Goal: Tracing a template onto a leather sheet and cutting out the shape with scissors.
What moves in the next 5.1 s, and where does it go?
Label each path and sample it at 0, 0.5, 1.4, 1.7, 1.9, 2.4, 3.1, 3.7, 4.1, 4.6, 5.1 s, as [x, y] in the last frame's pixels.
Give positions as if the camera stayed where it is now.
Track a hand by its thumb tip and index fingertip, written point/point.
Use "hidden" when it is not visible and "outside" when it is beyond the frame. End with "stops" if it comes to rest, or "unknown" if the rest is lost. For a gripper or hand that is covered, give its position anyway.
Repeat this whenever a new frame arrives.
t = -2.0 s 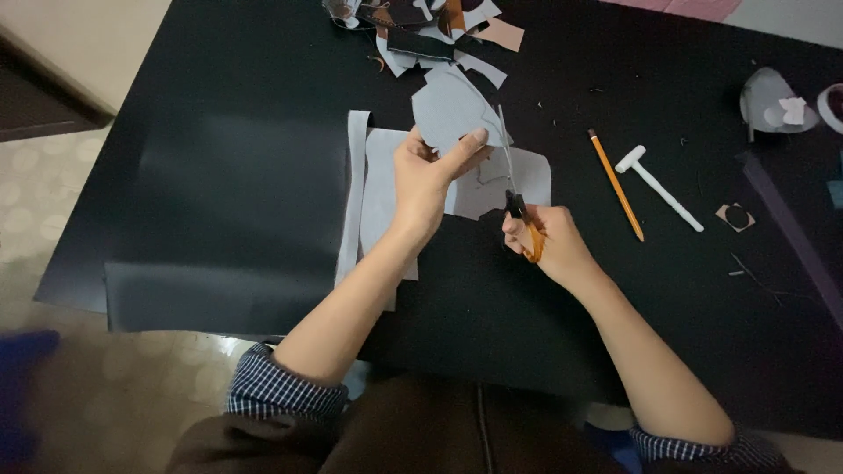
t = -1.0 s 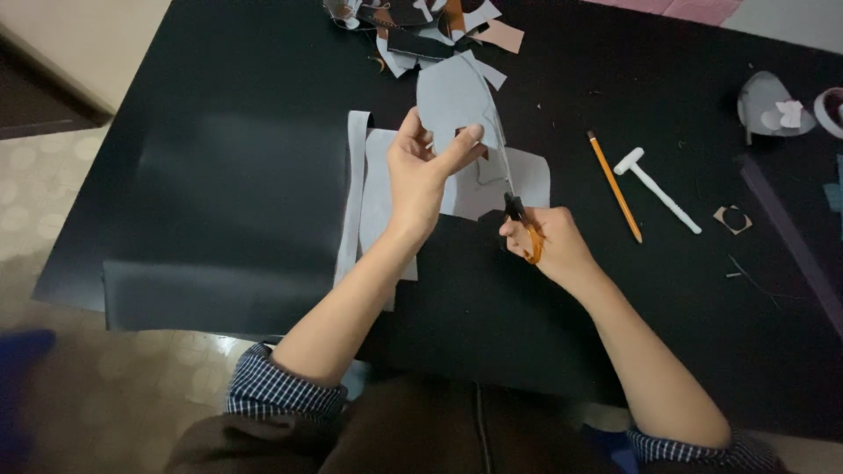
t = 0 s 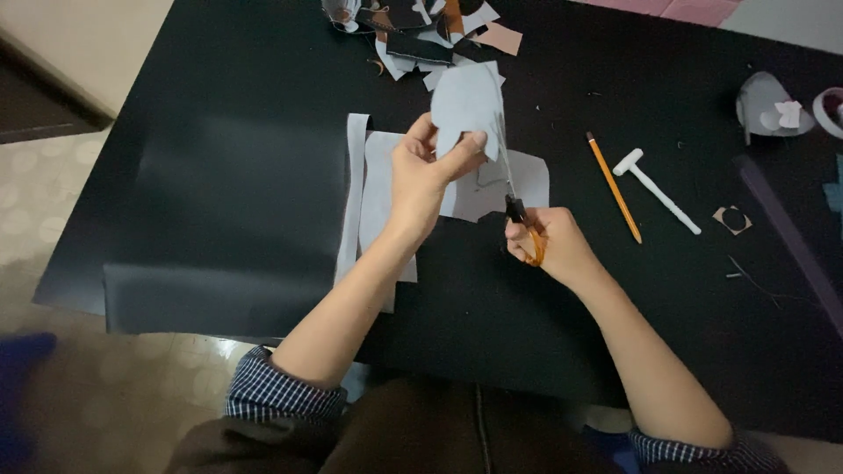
grey bunny-shaped leather piece: [468, 107] [489, 128] [495, 119] [497, 117] [497, 116] [483, 129] [478, 159] [481, 154] [474, 144] [469, 134] [465, 129]
left hand: [484, 135]/[465, 110] [501, 157]/[489, 132] [494, 150]/[479, 125] [494, 152]/[477, 124] [491, 154]/[474, 126] [493, 143]/[485, 135] [506, 156]/[485, 174] [507, 153]/[486, 171] [504, 149]/[483, 169] [494, 139]/[480, 158] [485, 137]/[476, 151]

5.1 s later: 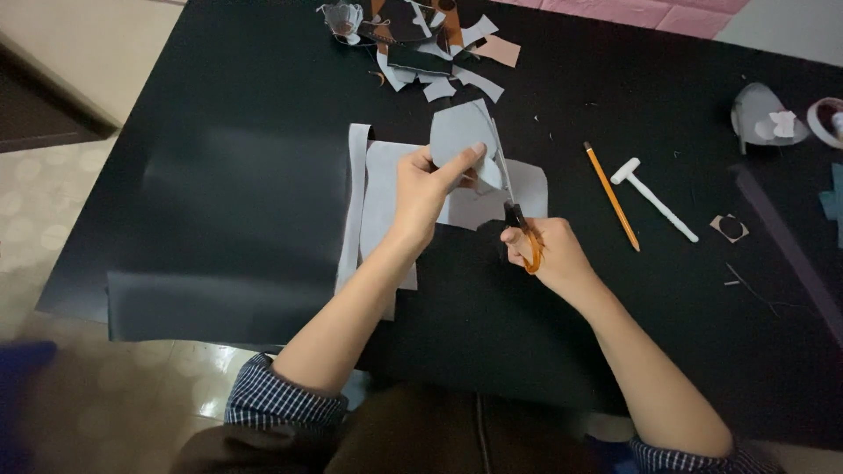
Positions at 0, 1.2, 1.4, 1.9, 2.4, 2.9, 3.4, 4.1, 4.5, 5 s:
orange-handled scissors: [512, 203] [517, 200] [520, 197] [521, 196] [527, 194] [568, 175] [526, 194] stops
grey bunny-shaped leather piece: [464, 140] [477, 144] [482, 146] [481, 141] [484, 150] [476, 148] [492, 157] [487, 164] stops
left hand: [483, 147]/[475, 160] [493, 154]/[485, 167] [500, 159]/[490, 175] [500, 155]/[488, 171] [502, 165]/[494, 172] [498, 167]/[484, 162] [498, 174]/[482, 176] [503, 174]/[491, 168] [501, 174]/[490, 162] [505, 171]/[490, 159]
right hand: [498, 230]/[519, 261] [501, 221]/[518, 255] [504, 217]/[516, 248] [504, 219]/[522, 249] [509, 214]/[526, 247] [545, 194]/[541, 214] [511, 208]/[506, 236] [506, 215]/[508, 244] stops

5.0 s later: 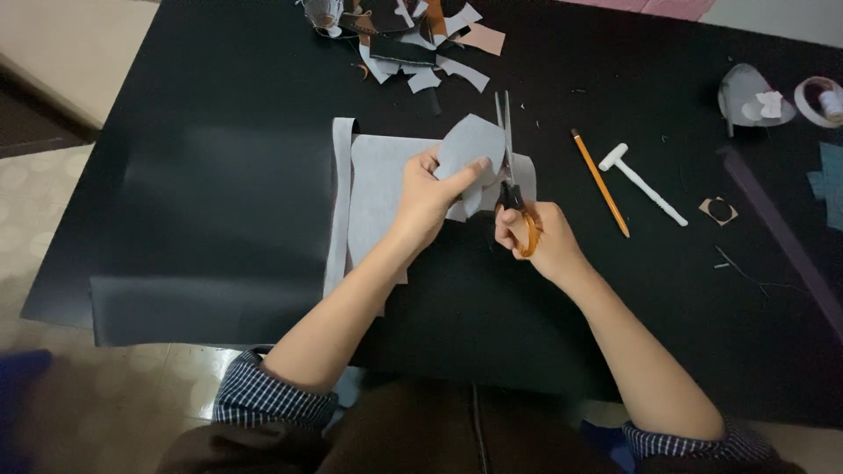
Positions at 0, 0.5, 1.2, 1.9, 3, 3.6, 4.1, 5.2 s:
orange-handled scissors: [510, 182] [513, 182] [514, 182] [525, 186] [577, 153] [505, 187] stops
grey bunny-shaped leather piece: [470, 150] [470, 150] [467, 149] [468, 155] [495, 172] [456, 132] [456, 134] [448, 129]
left hand: [490, 159]/[477, 148] [491, 162]/[474, 145] [486, 162]/[473, 146] [487, 165]/[475, 150] [509, 184]/[497, 178] [472, 136]/[432, 158] [481, 132]/[438, 150] [470, 132]/[424, 152]
right hand: [494, 206]/[502, 238] [499, 209]/[510, 235] [497, 209]/[515, 238] [512, 216]/[539, 241] [524, 181]/[528, 189] [491, 212]/[490, 237] [485, 217]/[493, 241] [489, 218]/[511, 246]

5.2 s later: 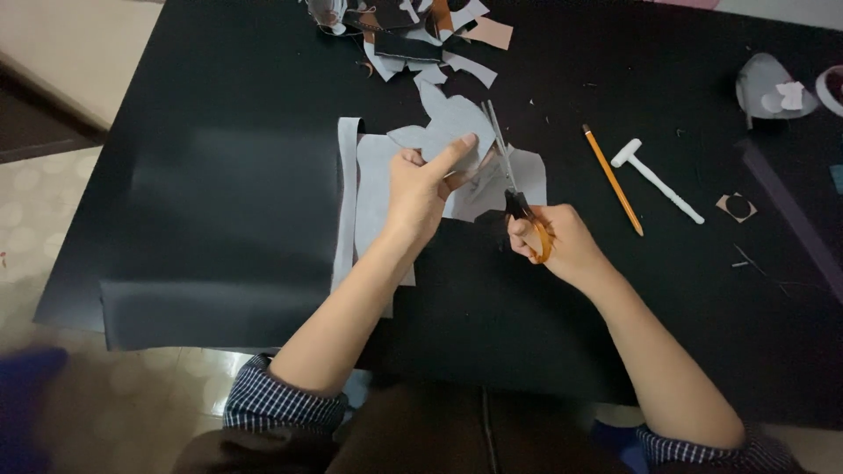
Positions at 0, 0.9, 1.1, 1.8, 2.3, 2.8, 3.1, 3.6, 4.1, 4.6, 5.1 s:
orange-handled scissors: [514, 190] [542, 189] [611, 154] [601, 137] [556, 166] stops
grey bunny-shaped leather piece: [456, 129] [452, 127] [451, 114] [462, 114] [456, 123] [415, 123] [413, 122] [346, 101] [375, 113] [413, 113] [503, 140]
black bunny-shaped leather piece: hidden hidden hidden hidden hidden hidden hidden hidden hidden [737, 150] [527, 170]
left hand: [478, 132]/[431, 152] [477, 124]/[437, 145] [458, 130]/[441, 141] [464, 137]/[449, 164] [455, 127]/[442, 163] [407, 123]/[397, 124] [410, 131]/[404, 124] [335, 107]/[339, 106] [376, 116]/[361, 113] [412, 123]/[408, 126] [487, 169]/[489, 150]
right hand: [499, 220]/[522, 248] [516, 202]/[531, 231] [562, 165]/[569, 180] [573, 174]/[592, 166] [599, 152]/[598, 156] [635, 151]/[632, 134] [481, 187]/[486, 159] [546, 164]/[551, 145] [825, 159]/[842, 150] [709, 167]/[745, 163] [559, 151]/[562, 141]

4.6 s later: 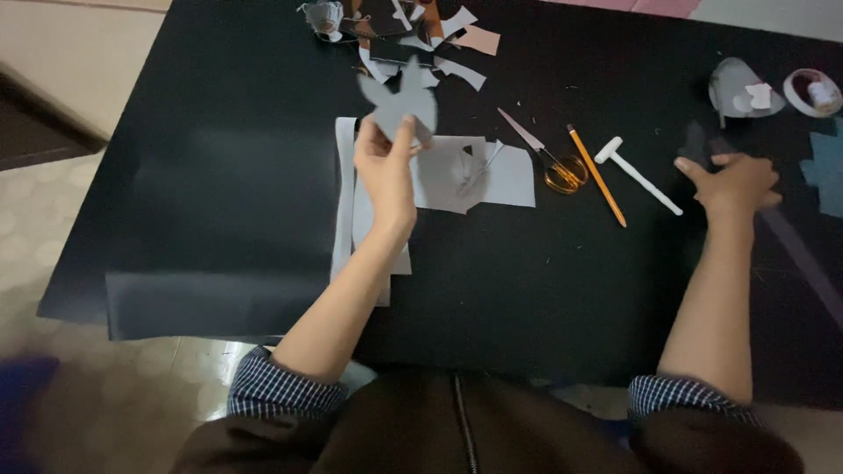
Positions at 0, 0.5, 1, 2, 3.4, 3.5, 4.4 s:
grey bunny-shaped leather piece: [406, 112] [490, 139] [497, 136] [509, 169] stops
black bunny-shaped leather piece: [709, 149] [513, 165] stops
left hand: [405, 121]/[401, 124] [476, 166]/[477, 149] [497, 177]/[500, 188] [498, 164]/[497, 190] [492, 166]/[507, 173] [492, 166]/[506, 172] [489, 161]/[490, 162]
right hand: [684, 165]/[717, 161] [541, 146]/[544, 137] [526, 157]/[534, 150] [523, 160]/[524, 155] [525, 160]/[524, 157] [525, 162]/[526, 157] [530, 157]/[528, 152]

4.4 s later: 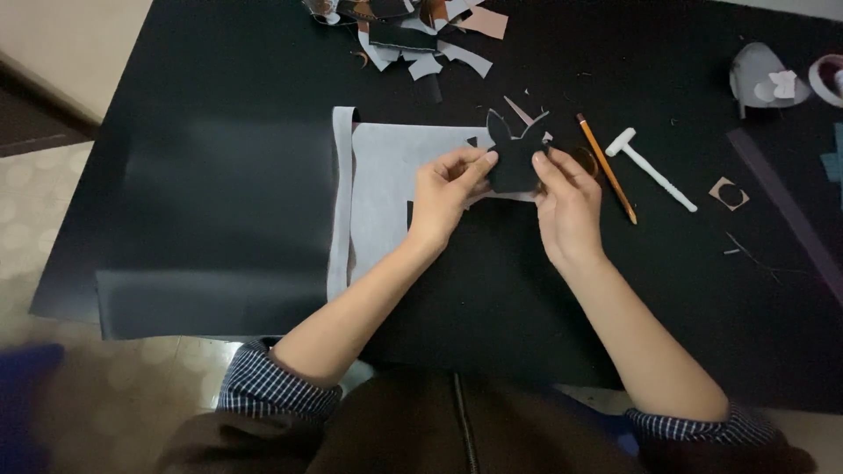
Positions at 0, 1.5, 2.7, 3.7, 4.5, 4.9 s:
grey bunny-shaped leather piece: [515, 163] [521, 168] [516, 167] [516, 153] [513, 147] [512, 145]
black bunny-shaped leather piece: [515, 165] [523, 169] [519, 170] [515, 176] stops
left hand: [493, 156]/[494, 156] [505, 159]/[504, 159] [503, 168]/[500, 162] [507, 170]/[506, 164] [500, 165]/[497, 160] [496, 163]/[497, 155]
right hand: [536, 152]/[535, 147] [542, 147]/[541, 145] [545, 150]/[556, 121] [521, 160]/[538, 143] [526, 166]/[519, 162] [531, 162]/[517, 159]

